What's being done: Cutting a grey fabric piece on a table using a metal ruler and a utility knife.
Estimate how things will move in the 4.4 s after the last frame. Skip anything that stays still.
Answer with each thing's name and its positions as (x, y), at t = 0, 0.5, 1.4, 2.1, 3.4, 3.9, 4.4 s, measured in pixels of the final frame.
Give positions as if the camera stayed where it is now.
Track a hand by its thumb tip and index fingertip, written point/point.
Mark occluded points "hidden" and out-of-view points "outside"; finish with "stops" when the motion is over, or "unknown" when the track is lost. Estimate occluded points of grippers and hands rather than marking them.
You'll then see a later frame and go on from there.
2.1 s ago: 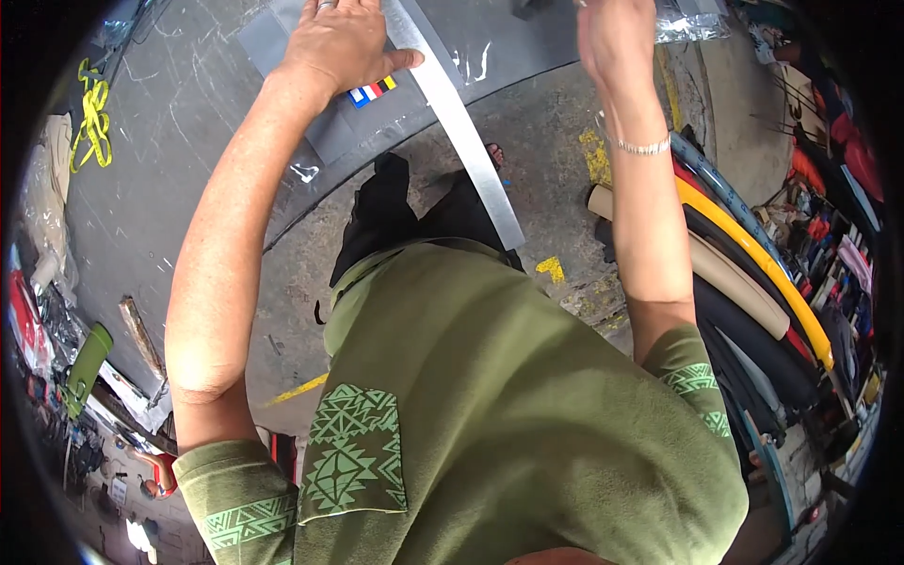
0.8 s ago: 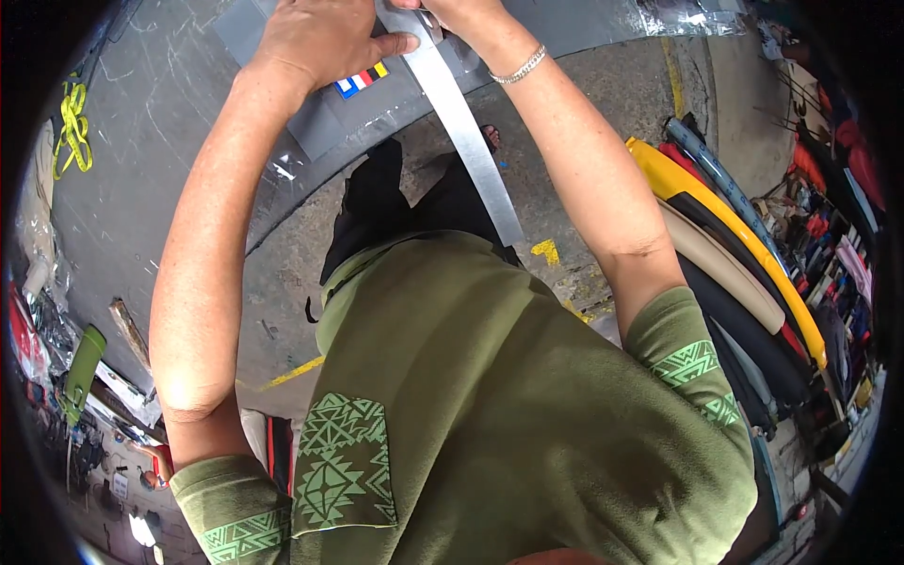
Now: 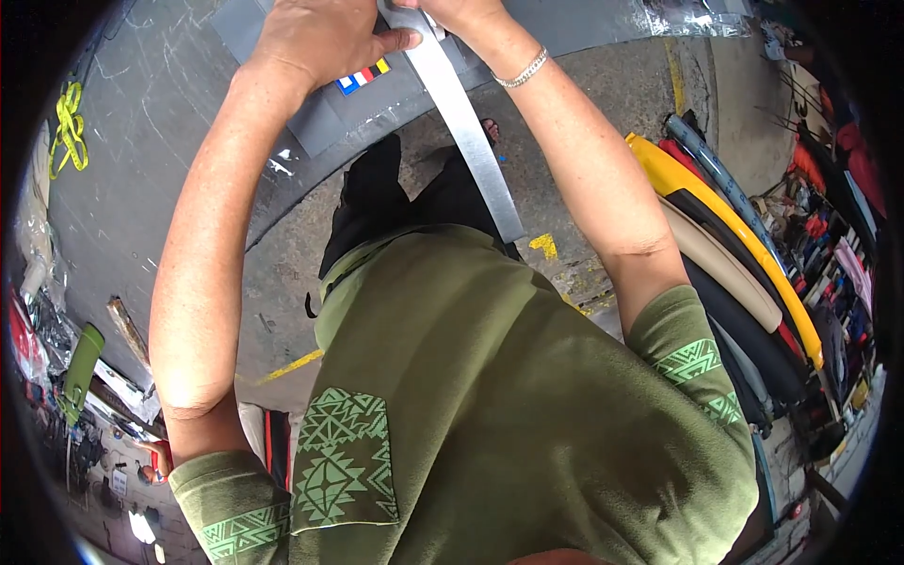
long metal ruler: (435, 73) (432, 72) (428, 55) (409, 30) outside (382, 43) (382, 63)
grey fabric piece with flag patch: (342, 66) (323, 73) (309, 52) (299, 62) outside stops
grey utility knife: (435, 24) (429, 30) hidden (496, 140) (546, 137) (479, 141) (442, 176)
left hand: (402, 43)/outside (393, 41)/outside (415, 36)/outside (381, 24)/outside (342, 47)/outside (357, 39)/outside (314, 22)/outside
right hand: outside outside (710, 10)/outside (481, 149)/(494, 151) (526, 134)/(520, 148) (465, 145)/(480, 146) (454, 183)/(460, 154)

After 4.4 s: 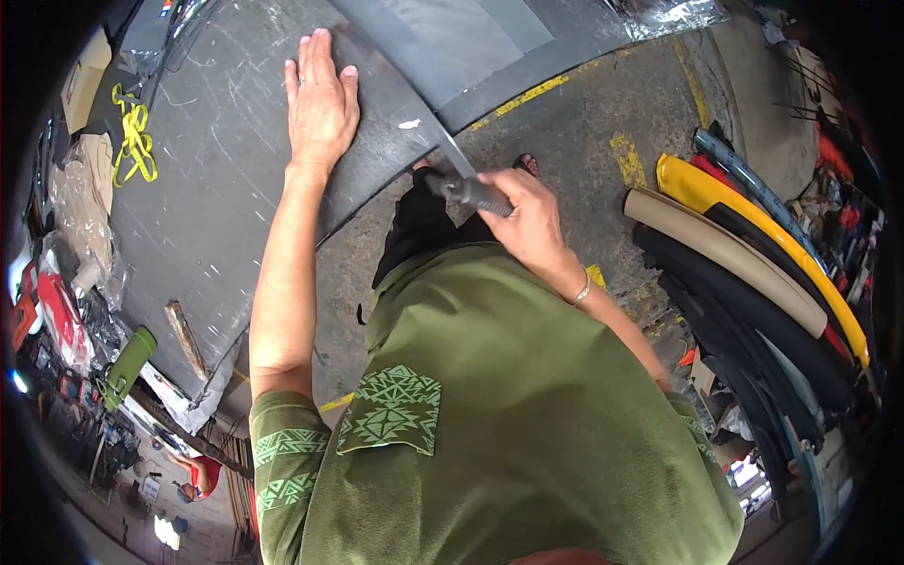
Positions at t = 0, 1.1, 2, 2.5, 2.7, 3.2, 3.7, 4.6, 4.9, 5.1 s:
grey utility knife: (473, 194) (484, 135) (483, 124) (483, 119) (480, 120) (481, 120) (483, 120) (484, 124) (487, 126) (491, 129)
left hand: (355, 67)/(327, 33) (363, 61)/(348, 27) (388, 68)/(353, 26) (402, 77)/(354, 24) stops
right hand: (484, 200)/(487, 173) (475, 152)/(476, 146) (465, 138)/(471, 148) (464, 132)/(475, 147) (463, 133)/(473, 146) (460, 133)/(468, 142) (464, 132)/(469, 142) (464, 138)/(472, 144) (466, 138)/(479, 152) (469, 139)/(481, 152)

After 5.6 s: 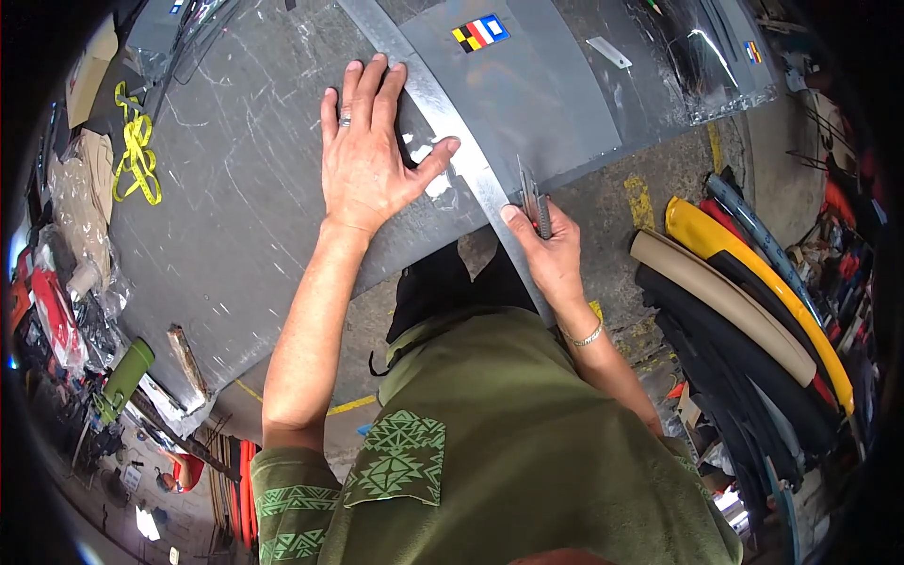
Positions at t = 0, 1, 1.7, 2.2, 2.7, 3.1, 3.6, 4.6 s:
grey utility knife: (538, 206) (538, 205) (528, 188) (516, 174) (515, 168) (516, 169) (520, 175) (546, 156)
left hand: (460, 144)/(407, 69) (460, 144)/(407, 69) (458, 139)/(403, 64) (449, 128)/(395, 54) unknown
right hand: (510, 210)/(521, 224) (510, 211)/(519, 225) (509, 202)/(514, 210) (500, 189)/(500, 191) (499, 186)/(499, 185) (500, 187)/(501, 188) (502, 191)/(502, 190) (546, 177)/(554, 139)

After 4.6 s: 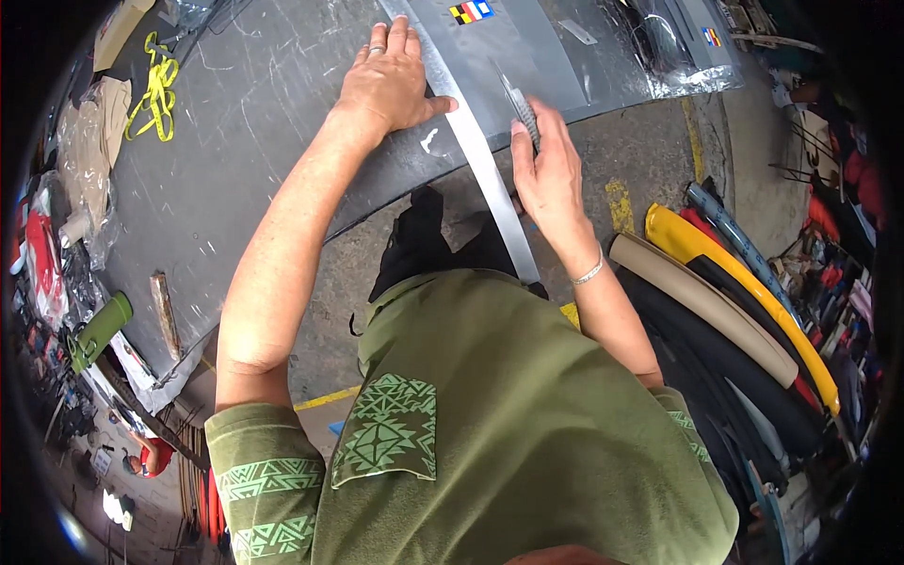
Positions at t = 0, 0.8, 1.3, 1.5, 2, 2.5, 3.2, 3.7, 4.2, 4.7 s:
grey utility knife: (521, 109) (447, 50) (447, 50) (449, 50) (450, 50) (455, 67) (489, 130) (543, 135) (674, 127) hidden
left hand: (453, 104)/(411, 27) (450, 105)/(416, 33) (451, 103)/(417, 33) (455, 102)/(418, 30) (447, 105)/(417, 39) (453, 105)/(419, 36) (454, 93)/(418, 29) (452, 102)/(413, 33) (445, 106)/(407, 30) (434, 96)/(393, 30)
right hand: (521, 126)/(529, 97) (467, 79)/(459, 32) (466, 79)/(456, 33) (466, 79)/(457, 33) (469, 69)/(461, 29) (478, 95)/(463, 48) (511, 165)/(499, 111) (542, 161)/(563, 112) (680, 139)/(688, 115) outside

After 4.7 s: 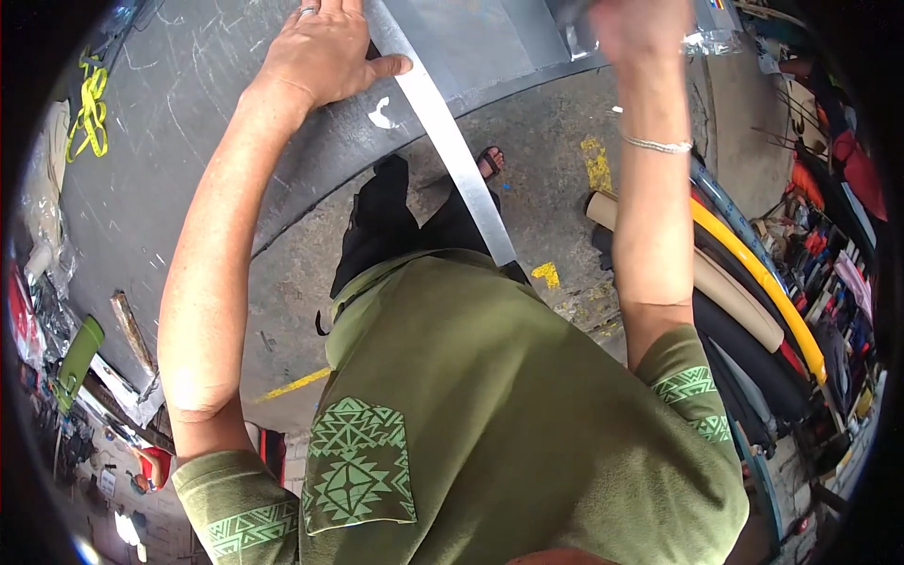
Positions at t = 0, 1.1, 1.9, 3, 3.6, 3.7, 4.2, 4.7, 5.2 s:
long metal ruler: (421, 90) (411, 93) (414, 92) (431, 95) (453, 61) (454, 53) (448, 47) (447, 67) (506, 36)
grey fabric piece with flag patch: (469, 28) (469, 28) (469, 28) (469, 28) (469, 28) (469, 28) (469, 28) (469, 28) (425, 36)
grey utility knife: hidden (413, 55) (417, 58) (420, 50) outside outside (594, 142) (551, 141) (608, 177)
left hand: (374, 58)/outside (384, 67)/outside (381, 67)/outside (395, 63)/outside (445, 52)/outside (449, 47)/outside (440, 34)/outside (421, 48)/outside (380, 94)/(367, 45)
right hand: outside outside outside outside outside (693, 10)/outside (587, 134)/(585, 122) (536, 154)/(542, 136) (597, 175)/(607, 162)

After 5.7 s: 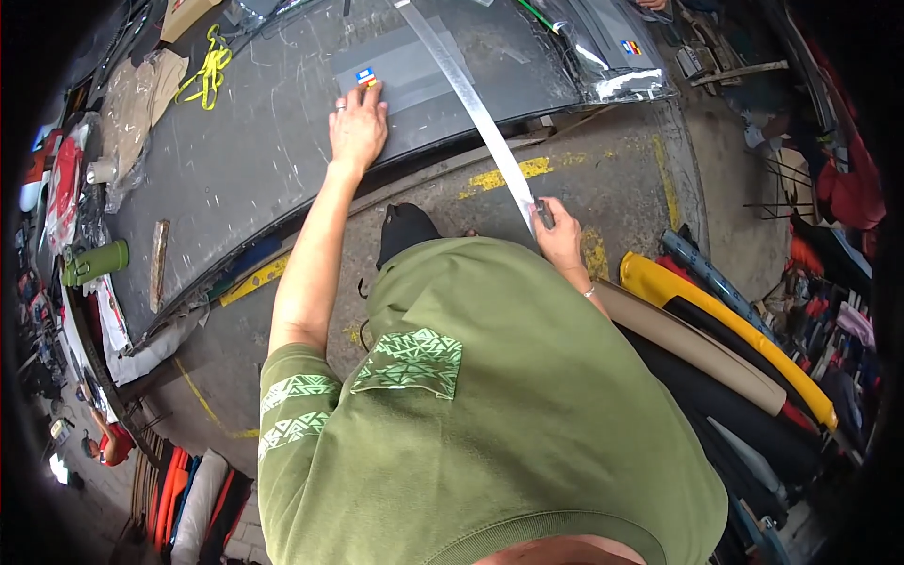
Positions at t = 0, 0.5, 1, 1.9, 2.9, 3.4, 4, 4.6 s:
long metal ruler: (475, 107) (482, 109) (437, 96) (402, 124) stops
grey fabric piece with flag patch: (400, 81) (400, 78) (426, 79) (433, 81) stops
grey utility knife: (544, 212) (533, 178) (494, 189) (449, 177) (458, 166) stops
left hand: (387, 106)/(383, 84) (373, 122)/(363, 90) (409, 128)/(390, 93) (396, 110)/(374, 71) stops
right hand: (537, 209)/(545, 203) (524, 182)/(538, 188) (480, 179)/(494, 192) (438, 175)/(449, 181) (439, 165)/(444, 172) stops

